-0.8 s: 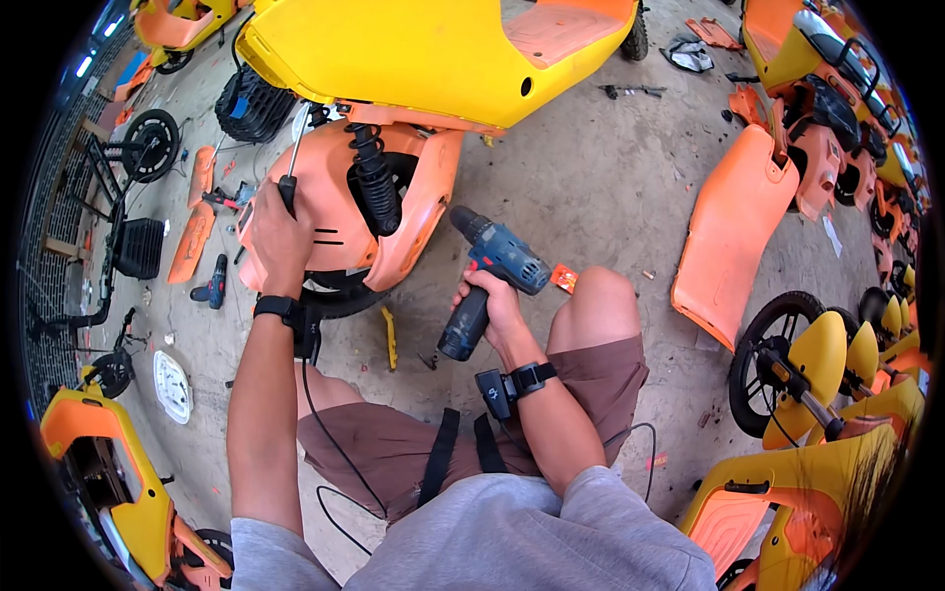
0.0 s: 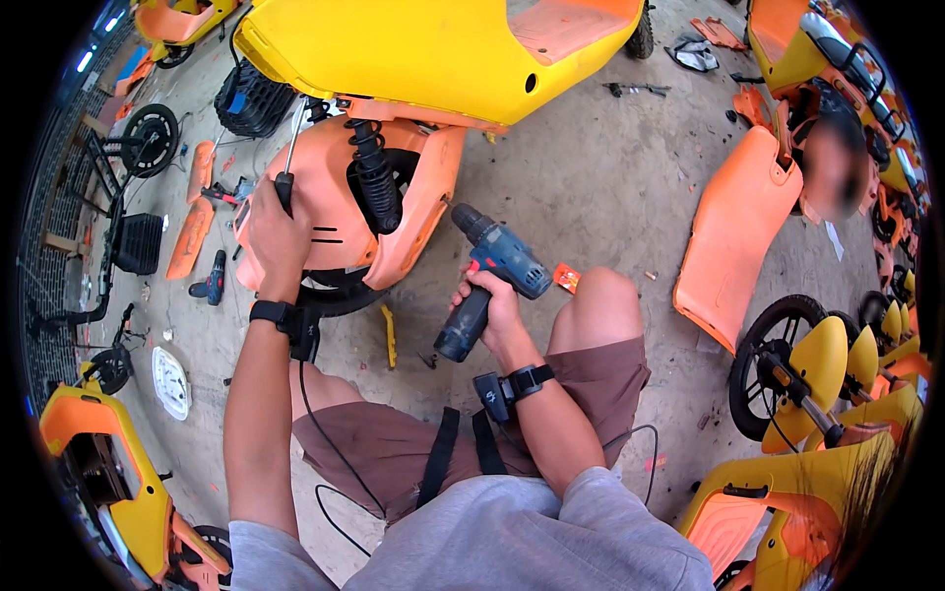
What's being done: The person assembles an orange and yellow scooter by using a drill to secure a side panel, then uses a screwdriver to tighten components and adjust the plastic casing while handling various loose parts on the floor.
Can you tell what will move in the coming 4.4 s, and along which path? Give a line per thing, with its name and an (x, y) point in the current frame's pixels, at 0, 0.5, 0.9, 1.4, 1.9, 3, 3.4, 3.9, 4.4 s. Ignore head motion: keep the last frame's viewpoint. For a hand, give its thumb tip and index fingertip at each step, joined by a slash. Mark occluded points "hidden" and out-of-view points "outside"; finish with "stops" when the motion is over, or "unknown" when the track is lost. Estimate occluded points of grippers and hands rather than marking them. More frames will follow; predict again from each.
blue and black cordless drill: (496, 266) (492, 270) (495, 269) (497, 269) (501, 270) (501, 256) (502, 210) (499, 214) (513, 209)
right hand: (472, 273)/(466, 269) (466, 273)/(466, 272) (466, 274)/(468, 272) (467, 277)/(468, 273) (473, 278)/(472, 275) (478, 266)/(472, 257) (477, 223)/(470, 216) (472, 234)/(470, 226) (495, 220)/(492, 223)

